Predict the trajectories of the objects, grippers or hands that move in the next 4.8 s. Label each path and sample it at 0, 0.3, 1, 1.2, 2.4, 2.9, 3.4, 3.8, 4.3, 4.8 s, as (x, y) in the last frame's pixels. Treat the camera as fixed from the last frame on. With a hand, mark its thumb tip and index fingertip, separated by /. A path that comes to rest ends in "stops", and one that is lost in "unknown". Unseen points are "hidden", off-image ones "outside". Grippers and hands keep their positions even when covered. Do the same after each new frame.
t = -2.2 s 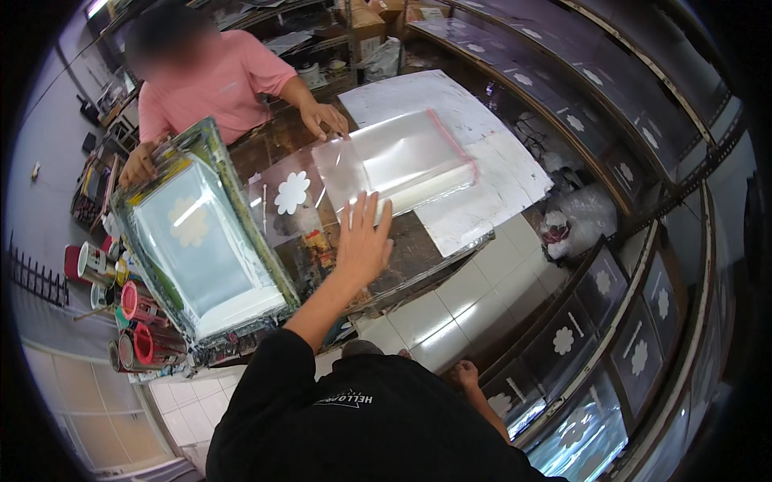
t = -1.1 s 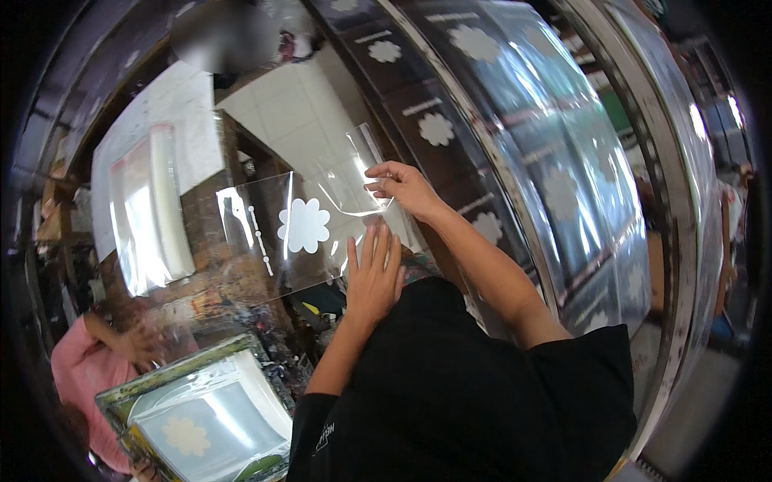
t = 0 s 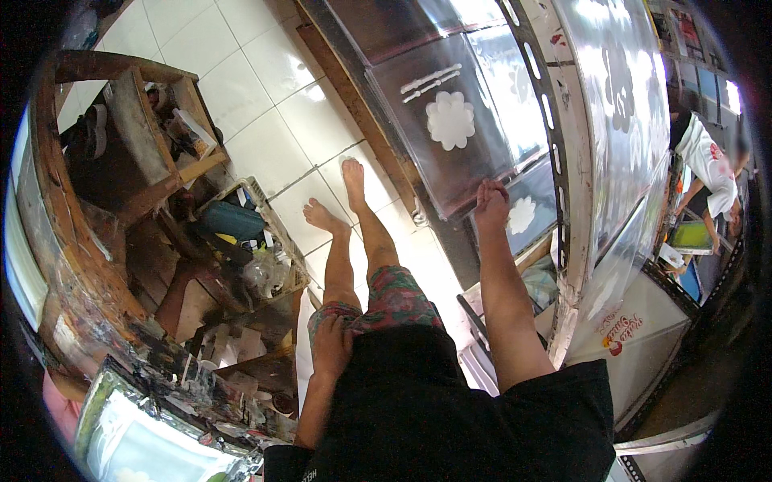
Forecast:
left hand: (348, 330)/(341, 317) (347, 331)/(339, 318) (344, 323)/(338, 310) (343, 318)/(336, 305) (83, 181)/(52, 187) (76, 184)/(53, 191) unknown
right hand: (489, 188)/(496, 183) (489, 184)/(493, 179) (487, 191)/(490, 187) (452, 192)/(454, 189) outside/(263, 0) (244, 39)/(246, 40) (270, 16)/(272, 14) (278, 26)/(278, 25) unknown

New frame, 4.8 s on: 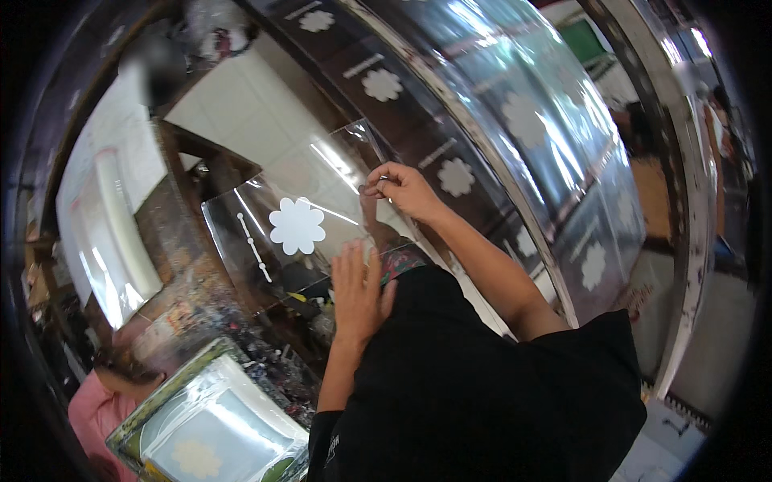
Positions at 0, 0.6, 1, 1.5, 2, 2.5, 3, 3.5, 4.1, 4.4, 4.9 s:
clear plastic bag with white flower print: (297, 225) (450, 264) (520, 269) (544, 249) (541, 243) (522, 238) hidden hidden hidden hidden hidden
left hand: (390, 281)/(374, 250) (409, 340)/(398, 331) (426, 361)/(415, 355) (430, 361)/(418, 355) (430, 363)/(420, 358) (426, 340)/(417, 333) (355, 239)/(341, 229) (202, 190)/(186, 190) (145, 114)/(139, 117) (121, 127)/(116, 133) (109, 147)/(103, 160)
right hand: (379, 186)/(370, 183) (510, 267)/(506, 263) (553, 242)/(553, 240) (572, 217)/(572, 216) (566, 214)/(566, 212) (472, 263)/(470, 262) (390, 218)/(388, 218) (315, 117)/(317, 119) (254, 65)/(255, 67) (246, 67)/(245, 69) (175, 63)/(175, 65)

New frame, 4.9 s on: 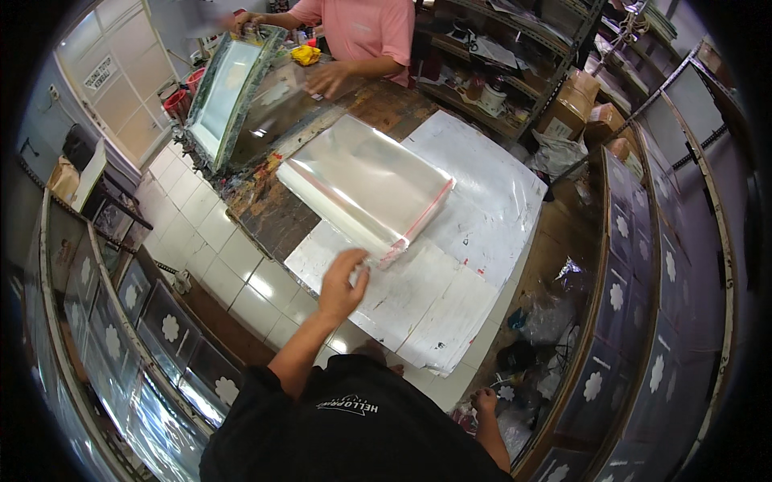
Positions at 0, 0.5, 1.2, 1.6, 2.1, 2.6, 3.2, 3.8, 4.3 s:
clear plastic bag with white flower print: (275, 96) (346, 161) (471, 269) (489, 313) (648, 409) (623, 473) hidden hidden hidden
left hand: (367, 270)/(365, 254) (366, 207)/(375, 180) (467, 331)/(485, 317) (483, 372)/(510, 356) (542, 389)/(558, 375) (470, 395)/(473, 386) (442, 385)/(442, 377) stops
right hand: (478, 389)/(480, 386) (449, 402)/(450, 400) (509, 323)/(513, 301) (530, 332)/(527, 320) (654, 427)/(665, 411) unknown

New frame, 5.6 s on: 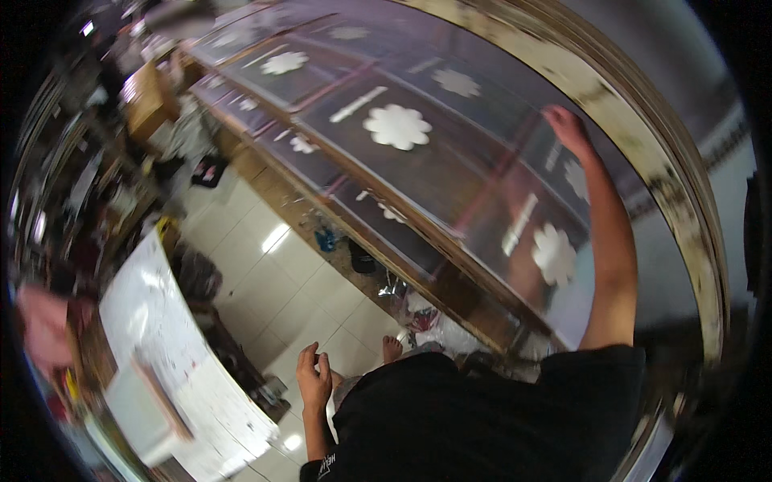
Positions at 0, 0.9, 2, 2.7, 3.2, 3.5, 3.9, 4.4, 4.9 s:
clear plastic bag with white flower print: hidden hidden (155, 403) (233, 392) (393, 259) (553, 239) (561, 252) stops
left hand: (324, 355)/(318, 344) (219, 434)/(210, 429) (164, 390)/(162, 387) (274, 398)/(270, 385) (268, 379)/(259, 364) (282, 361)/(276, 349) (308, 348)/(307, 337) (312, 339)/(310, 327) (313, 336)/(311, 325)
right hand: (552, 115)/(554, 109) (323, 307)/(324, 307) (333, 333)/(333, 329) (241, 339)/(236, 335) (535, 253)/(532, 209) (626, 295)/(637, 268) (619, 312)/(629, 293) (618, 310)/(626, 293) (617, 306)/(621, 295)

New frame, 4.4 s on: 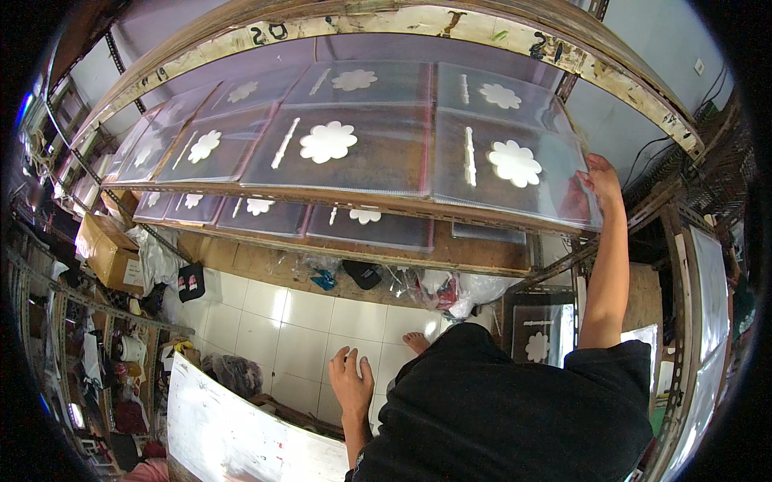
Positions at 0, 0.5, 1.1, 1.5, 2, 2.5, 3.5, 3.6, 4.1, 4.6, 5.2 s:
clear plastic bag with white flower print: hidden hidden hidden hidden hidden hidden hidden hidden hidden (241, 474) (229, 334)
left hand: (363, 361)/(355, 352) (363, 358)/(355, 350) (366, 352)/(357, 344) (359, 358)/(348, 355) (316, 446)/(302, 454) (276, 466)/(273, 469) outside/(271, 477) outside/(270, 476) outside (265, 434)/(249, 424) (299, 348)/(269, 325)
right hand: (590, 172)/(588, 156) (587, 169)/(584, 159) (542, 141)/(538, 132) (352, 303)/(337, 307) (356, 320)/(358, 321) (353, 295)/(354, 295) (340, 313)/(341, 311) (341, 315)/(342, 313) (345, 312)/(347, 309) (291, 349)/(287, 347) (234, 290)/(217, 291)

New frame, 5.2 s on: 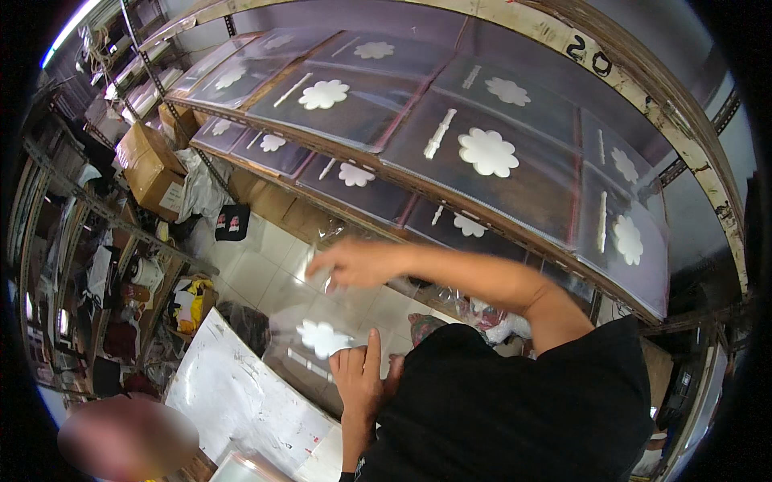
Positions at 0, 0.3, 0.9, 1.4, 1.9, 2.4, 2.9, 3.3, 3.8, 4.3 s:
clear plastic bag with white flower print: (323, 335) (383, 144) (502, 90) (499, 95) (503, 93) (506, 93) (493, 95) stops
left hand: (391, 358)/(370, 331) (369, 334)/(354, 317) (396, 343)/(390, 341) (388, 349)/(384, 349) (392, 347)/(388, 347) (392, 349)/(388, 350) (394, 339)/(387, 336) (335, 341)/(324, 336) (306, 421)/(290, 425) (301, 428)/(288, 432)
right hand: (336, 282)/(309, 275) (461, 86)/(435, 59) (583, 103)/(575, 97) (585, 94)/(583, 89) (585, 109)/(584, 103) (570, 121)/(569, 117) (525, 82)/(520, 76) (332, 121)/(318, 119) (309, 299)/(306, 300) (414, 296)/(416, 294)

